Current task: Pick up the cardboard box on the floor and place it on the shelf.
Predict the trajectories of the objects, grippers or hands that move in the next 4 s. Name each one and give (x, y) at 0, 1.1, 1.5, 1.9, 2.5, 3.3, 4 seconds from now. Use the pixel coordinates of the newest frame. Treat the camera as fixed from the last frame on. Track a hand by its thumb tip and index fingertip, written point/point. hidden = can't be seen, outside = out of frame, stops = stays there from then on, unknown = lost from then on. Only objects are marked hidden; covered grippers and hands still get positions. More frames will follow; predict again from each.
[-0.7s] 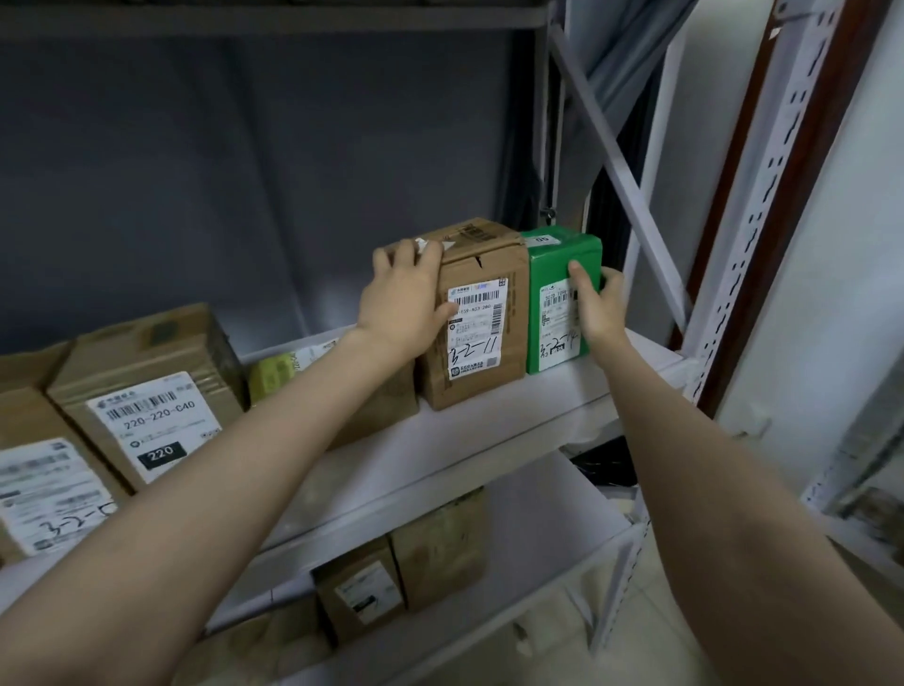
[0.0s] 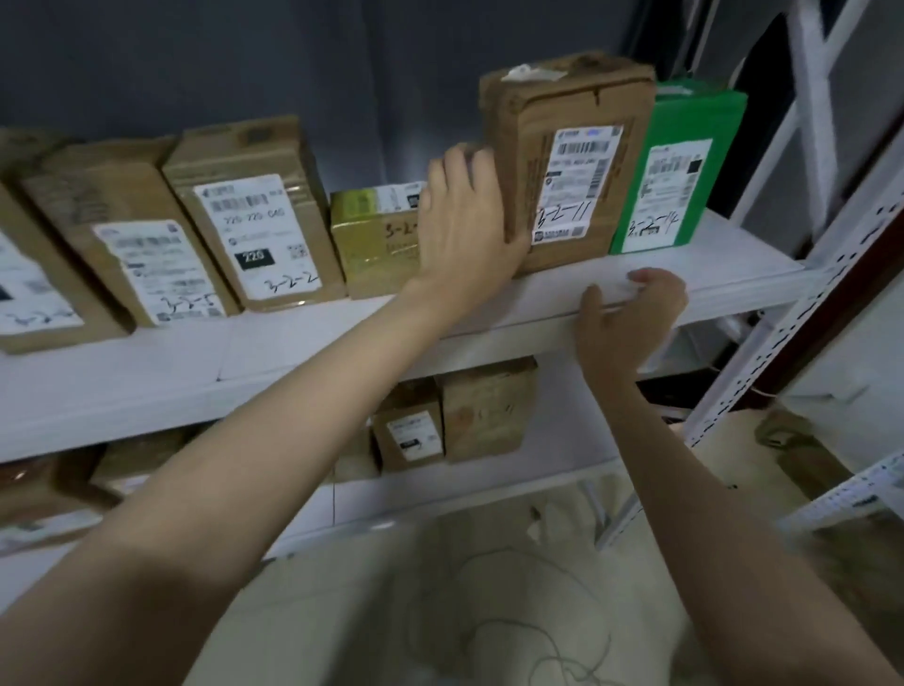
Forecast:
small cardboard box with green tape: hidden (207, 460) (207, 460) (207, 460) (162, 467) (147, 474) (126, 475)
cardboard box with red tape: hidden (31, 503) (31, 503) (31, 503) (31, 503) (31, 503) outside
left hand: (523, 221)/(485, 165) (334, 463)/(319, 426) (408, 433)/(394, 399) (388, 422)/(377, 390) (87, 506)/(61, 469) outside outside
right hand: (596, 288)/(633, 279) (433, 408)/(448, 359) (465, 402)/(458, 367) (432, 432)/(439, 381) (108, 488)/(124, 445) (120, 513)/(134, 451) (66, 539)/(90, 487)

